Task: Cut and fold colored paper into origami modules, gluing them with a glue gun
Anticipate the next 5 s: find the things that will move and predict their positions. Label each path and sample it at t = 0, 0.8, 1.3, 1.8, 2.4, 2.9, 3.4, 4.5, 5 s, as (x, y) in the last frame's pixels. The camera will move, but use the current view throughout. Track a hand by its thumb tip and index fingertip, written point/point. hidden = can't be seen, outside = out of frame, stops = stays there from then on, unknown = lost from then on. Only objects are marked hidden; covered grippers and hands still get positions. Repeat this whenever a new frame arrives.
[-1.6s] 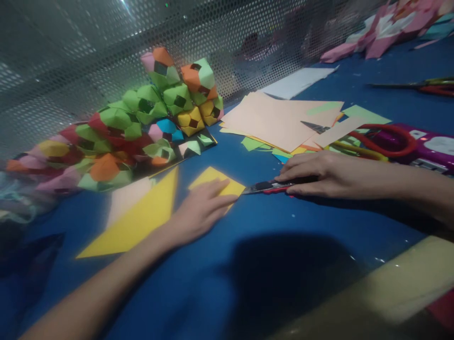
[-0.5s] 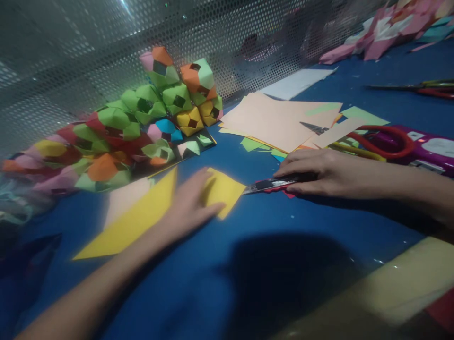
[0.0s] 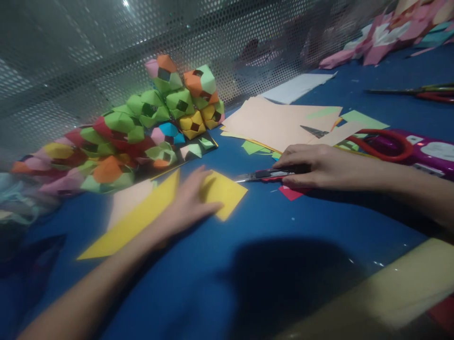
red and black utility knife: (268, 176) (253, 164) (284, 182) (290, 196) (293, 202) (289, 205) (287, 212) (276, 224) (272, 225)
small folded yellow paper sheet: (223, 194) (220, 190) (225, 192) (229, 196) (234, 201) stops
left hand: (221, 203)/(212, 173) (215, 198)/(200, 163) (204, 189)/(200, 158) (210, 190)/(207, 164) (236, 204)/(244, 195) stops
right hand: (284, 179)/(272, 175) (251, 168)/(241, 166) (288, 186)/(273, 184) (303, 200)/(281, 195) (308, 205)/(283, 199) (306, 212)/(284, 204) (303, 220)/(280, 211) (293, 229)/(270, 222) (291, 232)/(267, 225)

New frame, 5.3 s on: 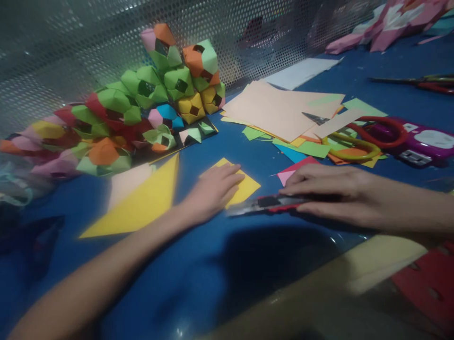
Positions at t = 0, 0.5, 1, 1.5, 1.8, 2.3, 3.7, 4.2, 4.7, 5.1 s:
red and black utility knife: (270, 204) (282, 145) (288, 149) stops
small folded yellow paper sheet: (233, 184) (234, 184) (229, 183) (224, 186) (226, 195) (227, 205) (196, 174) (212, 177) (219, 182) (225, 179)
small yellow triangular paper offcut: hidden hidden hidden hidden hidden hidden (229, 152) (219, 128) (225, 137) (225, 137)
left hand: (237, 186)/(243, 180) (228, 186)/(221, 166) (231, 199)/(221, 164) (207, 175)/(212, 168) (235, 198)/(226, 174) (236, 200)/(222, 182) (184, 160)/(183, 168) (194, 162)/(195, 171) (205, 168)/(206, 168) (208, 177)/(209, 165)
right hand: (299, 204)/(276, 200) (277, 155)/(272, 150) (234, 167)/(223, 163) (239, 193)/(228, 172) (236, 197)/(224, 186) (244, 204)/(226, 188) (237, 147)/(234, 154) (229, 125)/(223, 127) (232, 171)/(226, 161) (239, 157)/(232, 150)

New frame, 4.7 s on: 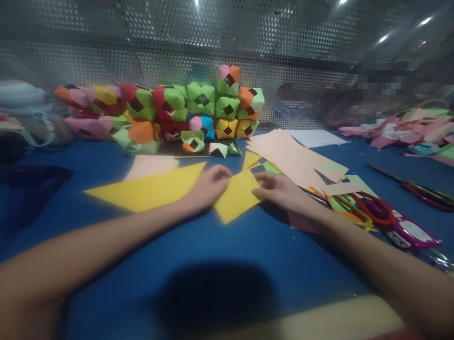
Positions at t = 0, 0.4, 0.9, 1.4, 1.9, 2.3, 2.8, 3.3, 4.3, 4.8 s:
small folded yellow paper sheet: (237, 195) (243, 195) (239, 194) (248, 191) (257, 212) (259, 216) (261, 222) (261, 225) stops
left hand: (231, 179)/(231, 180) (229, 188)/(233, 178) (229, 172)/(228, 171) (228, 184)/(230, 175) (236, 197)/(241, 185) (234, 202)/(242, 194) (232, 207)/(235, 209) (232, 210)/(236, 213) (231, 210)/(232, 213) (241, 210)/(230, 212)
right hand: (252, 191)/(246, 180) (263, 182)/(257, 174) (257, 195)/(257, 190) (267, 174)/(267, 166) (255, 192)/(253, 197) (255, 198)/(253, 203) (262, 210)/(260, 218) (265, 218)/(268, 230) unknown

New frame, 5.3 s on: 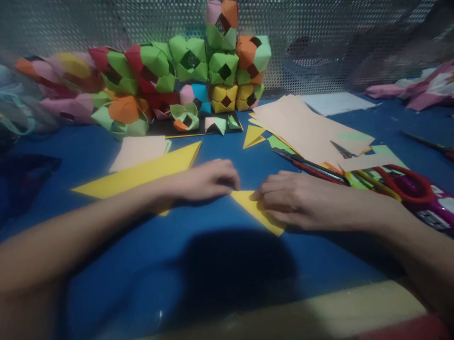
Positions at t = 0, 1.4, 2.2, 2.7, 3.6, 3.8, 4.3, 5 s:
small folded yellow paper sheet: (259, 208) (265, 212) (271, 208) (271, 209) (269, 208) (266, 207) (267, 206) (258, 181)
left hand: (231, 190)/(238, 191) (261, 229)/(247, 221) (267, 237)/(248, 221) (267, 238)/(246, 221) (248, 208)/(228, 205) (248, 200)/(244, 190) (250, 204)/(256, 183) (245, 176)/(244, 182)
right hand: (268, 212)/(275, 223) (276, 217)/(274, 224) (299, 190)/(288, 207) (276, 194)/(256, 200) (273, 195)/(278, 199) (276, 195)/(276, 201) (270, 195)/(256, 188) (266, 181)/(253, 163)

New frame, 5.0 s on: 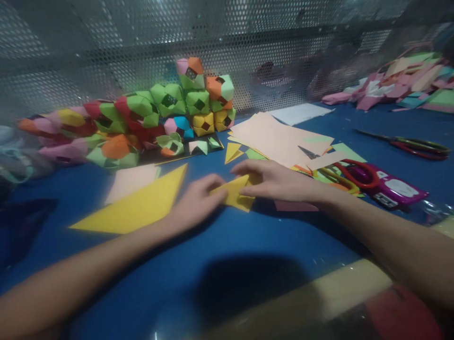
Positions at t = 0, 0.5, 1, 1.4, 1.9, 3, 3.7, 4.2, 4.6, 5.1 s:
small folded yellow paper sheet: (237, 193) (240, 189) (233, 162) (227, 182) (224, 200) (223, 193) stops
left hand: (226, 190)/(226, 195) (223, 189)/(221, 192) (215, 176)/(220, 180) (207, 171)/(205, 177) (209, 174)/(204, 189) (212, 206)/(202, 217) (210, 203)/(197, 212) (209, 203)/(197, 211) (210, 205)/(202, 201) (213, 215)/(216, 220)
right hand: (242, 191)/(231, 178) (237, 164)/(244, 174) (235, 169)/(242, 178) (242, 180)/(237, 186) (238, 199)/(234, 202) (233, 199)/(242, 208) (232, 194)/(238, 200) (232, 194)/(240, 200) (235, 195)/(239, 200) (229, 208)/(228, 212)

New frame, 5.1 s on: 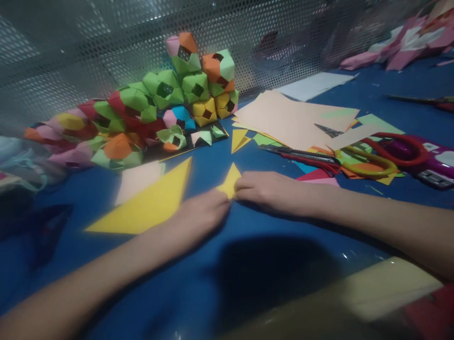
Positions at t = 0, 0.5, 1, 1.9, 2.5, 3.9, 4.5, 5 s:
red and black utility knife: (302, 156) (302, 156) (290, 161) (268, 170) (276, 180) (282, 183) (281, 189) (281, 193)
small folded yellow paper sheet: (229, 184) (229, 185) (229, 182) (228, 181) (230, 184) (237, 189) stops
left hand: (223, 209)/(227, 214) (203, 224)/(211, 229) (212, 183)/(216, 174) (217, 189)/(222, 177) (218, 190)/(221, 178) (232, 195)/(243, 191) stops
right hand: (240, 201)/(239, 205) (259, 193)/(257, 203) (269, 164)/(254, 167) (278, 175)/(262, 173) (285, 184)/(267, 184) (291, 189)/(273, 192) (289, 195)/(282, 199) (287, 199)/(279, 204)

